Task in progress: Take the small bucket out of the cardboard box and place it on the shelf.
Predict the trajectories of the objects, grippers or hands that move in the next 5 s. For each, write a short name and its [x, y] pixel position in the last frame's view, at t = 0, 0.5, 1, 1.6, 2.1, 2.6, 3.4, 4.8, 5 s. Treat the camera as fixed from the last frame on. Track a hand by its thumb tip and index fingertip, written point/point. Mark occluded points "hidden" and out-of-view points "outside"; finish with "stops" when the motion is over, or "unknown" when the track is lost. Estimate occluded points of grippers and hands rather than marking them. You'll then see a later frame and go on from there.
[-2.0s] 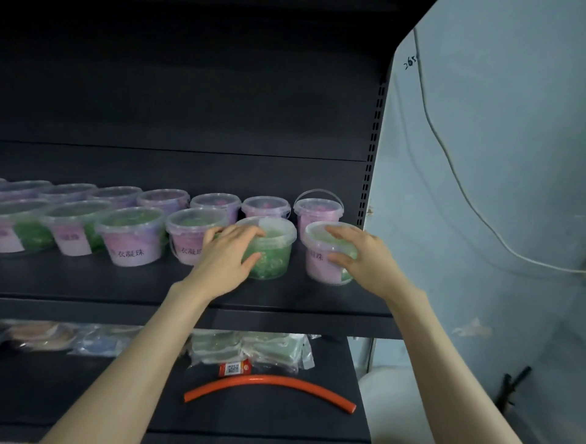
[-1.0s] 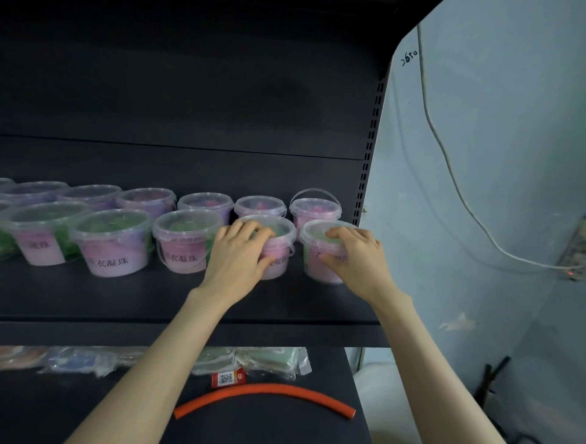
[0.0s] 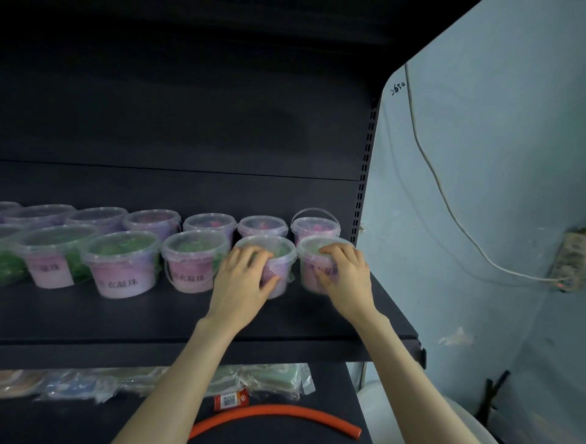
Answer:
small clear bucket of green pods, pink label: [322, 264] [323, 267] [313, 312] hidden hidden hidden hidden hidden hidden
left hand: [273, 281]/[267, 260] [270, 277]/[268, 244] outside outside outside outside outside outside outside
right hand: [320, 269]/[321, 249] [332, 273]/[329, 247] [236, 436]/[235, 434] outside outside outside outside outside outside

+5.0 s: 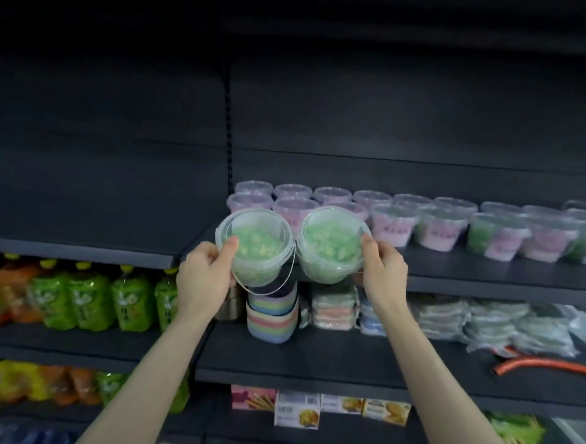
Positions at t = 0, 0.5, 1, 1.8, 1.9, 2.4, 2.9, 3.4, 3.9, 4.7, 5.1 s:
small clear bucket of green pods, pink label: [332, 244] [298, 240] [297, 240] [297, 241] [296, 240] [294, 237] [285, 235] stops
small clear bucket of green pods, pink label: [255, 245] [239, 234] [240, 234] [240, 238] [239, 237] [239, 234] [231, 229] stops
left hand: [229, 231]/[221, 263] [226, 213]/[211, 235] [251, 236]/[217, 212] [243, 251]/[209, 212] [249, 250]/[210, 210] [251, 250]/[205, 210] [240, 243]/[197, 213] [244, 271]/[244, 267] outside outside outside
right hand: [366, 233]/[359, 257] [309, 221]/[321, 235] [290, 235]/[322, 224] [292, 233]/[321, 223] [282, 232]/[323, 215] [277, 236]/[308, 215] [268, 235]/[296, 222] [313, 250]/[322, 246] [446, 436]/outside outside outside

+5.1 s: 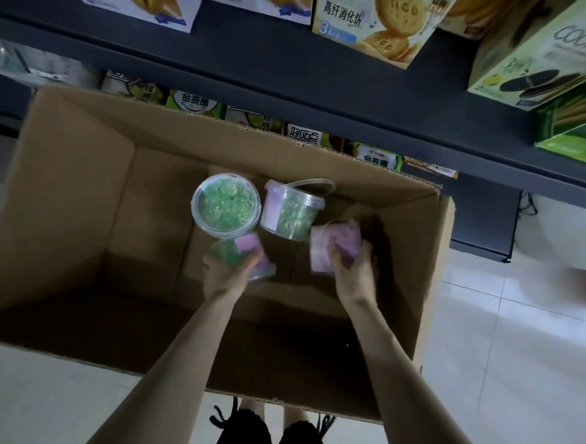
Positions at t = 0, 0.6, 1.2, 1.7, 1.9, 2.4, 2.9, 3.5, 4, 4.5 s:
small clear bucket of green pods, pink label: [244, 257] [193, 332] hidden hidden hidden hidden hidden hidden hidden hidden
small clear bucket of green pods, pink label: [335, 246] [355, 304] hidden hidden hidden hidden hidden hidden hidden hidden
left hand: [265, 246]/[221, 254] [178, 354]/[159, 307] unknown
right hand: [333, 243]/[351, 236] [381, 356]/[375, 298] unknown

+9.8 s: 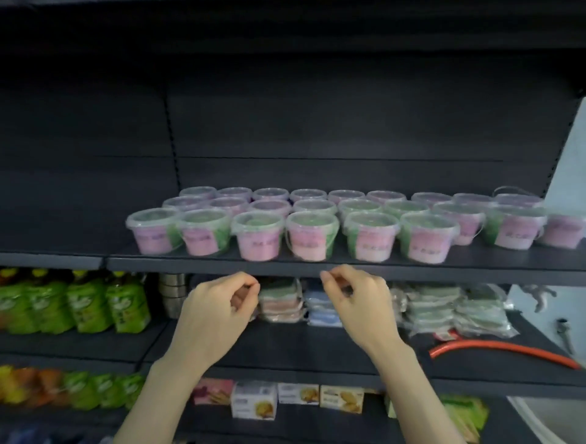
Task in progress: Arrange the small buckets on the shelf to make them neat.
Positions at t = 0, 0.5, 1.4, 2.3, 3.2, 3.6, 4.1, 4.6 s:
small clear bucket of purple pods: [198, 193] [198, 193] [198, 193] [197, 190] [196, 189] [195, 189] [193, 187] [176, 182]
small clear bucket of purple pods: [233, 193] [233, 193] [233, 193] [231, 194] [229, 192] [227, 192] [223, 189] [211, 184]
left hand: [256, 287]/[258, 290] [133, 250]/[144, 257] [198, 182]/[199, 182] [205, 187]/[206, 185] [206, 190]/[209, 188] [204, 189]/[209, 188] [200, 185]/[204, 187] [189, 201]/[194, 199]
right hand: [325, 272]/[327, 282] [200, 242]/[211, 256] [215, 176]/[219, 178] [210, 190]/[236, 187] [217, 192]/[227, 188] [214, 192]/[226, 189] [217, 184]/[225, 187] [205, 204]/[217, 200]

